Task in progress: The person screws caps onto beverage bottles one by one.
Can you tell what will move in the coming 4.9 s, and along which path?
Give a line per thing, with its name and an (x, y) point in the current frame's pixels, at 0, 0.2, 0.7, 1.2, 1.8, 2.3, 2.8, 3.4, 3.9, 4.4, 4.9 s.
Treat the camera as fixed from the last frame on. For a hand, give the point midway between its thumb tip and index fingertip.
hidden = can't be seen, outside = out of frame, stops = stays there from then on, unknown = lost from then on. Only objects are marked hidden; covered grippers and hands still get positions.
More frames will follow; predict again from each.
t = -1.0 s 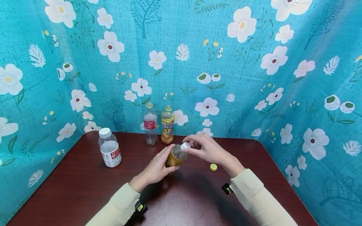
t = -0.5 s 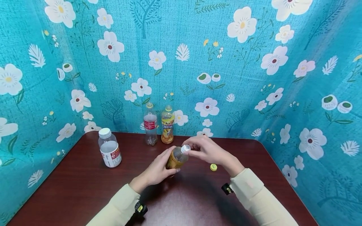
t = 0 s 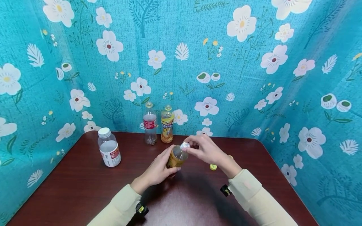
amber tea bottle: (176, 159) (176, 159) (175, 159) (169, 156) (153, 152) (140, 151) (134, 153) stops
white bottle cap: (185, 147) (185, 147) (183, 146) (174, 141) (155, 136) (138, 135) (131, 136) stops
left hand: (182, 157) (181, 156) (181, 157) (174, 152) (158, 148) (143, 147) (136, 147) (139, 138) (165, 135) (163, 126) (159, 120)
right hand: (186, 149) (186, 148) (186, 148) (191, 148) (203, 146) (212, 147) (216, 152) (220, 152) (225, 155) (227, 155) (229, 155)

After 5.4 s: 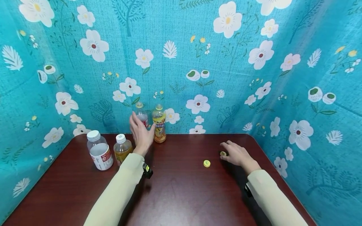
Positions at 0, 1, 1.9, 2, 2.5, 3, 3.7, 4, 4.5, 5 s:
clear bottle with red label: (142, 124) (141, 124) (144, 126) (144, 126) (146, 128) (149, 130) (153, 134) (156, 137) (157, 139) (159, 142)
orange-yellow bottle cap: (223, 154) (222, 155) (222, 154) (222, 154) (223, 155) (222, 155) (219, 152) (218, 151) (216, 149) (214, 147)
left hand: (146, 117) (144, 115) (146, 119) (146, 119) (148, 121) (152, 123) (157, 127) (159, 130) (162, 132) (165, 136)
right hand: (224, 152) (224, 156) (222, 156) (222, 157) (223, 157) (224, 157) (221, 151) (219, 151) (217, 150) (216, 150)

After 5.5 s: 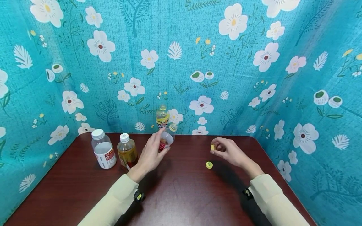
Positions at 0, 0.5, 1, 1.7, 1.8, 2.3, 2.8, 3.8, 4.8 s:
clear bottle with red label: (164, 143) (166, 145) (170, 148) stops
orange-yellow bottle cap: (213, 147) (205, 142) (195, 133) (185, 131) (184, 131) (181, 132) (182, 132) stops
left hand: (171, 139) (173, 140) (177, 143) (177, 146) stops
right hand: (214, 149) (207, 145) (196, 135) (186, 132) (185, 133) stops

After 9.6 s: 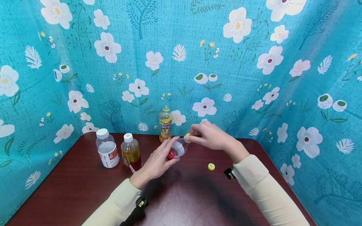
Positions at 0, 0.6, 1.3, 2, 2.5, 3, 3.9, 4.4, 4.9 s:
clear bottle with red label: (174, 151) (175, 150) (174, 150) (175, 152) (175, 150) (172, 145) (160, 131) (153, 129) (150, 128)
orange-yellow bottle cap: (187, 136) (188, 137) (186, 136) (186, 137) (185, 133) (183, 129) (160, 112) (151, 110) (147, 110)
left hand: (182, 149) (182, 150) (182, 149) (183, 149) (182, 147) (180, 141) (163, 124) (155, 123) (151, 120)
right hand: (191, 141) (189, 141) (188, 140) (187, 140) (186, 136) (188, 131) (209, 151) (213, 162) (214, 165)

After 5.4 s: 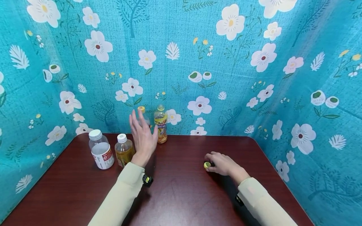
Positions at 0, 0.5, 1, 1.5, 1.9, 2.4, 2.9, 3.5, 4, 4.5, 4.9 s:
bottle with yellow label: (161, 125) (161, 125) (161, 125) (162, 124) (164, 125) (165, 127) (165, 130) (168, 133) (167, 135) stops
left hand: (151, 117) (171, 117) (167, 115) (164, 115) (166, 115) (167, 119) (168, 122) (172, 126) (172, 128) (174, 131) (173, 133)

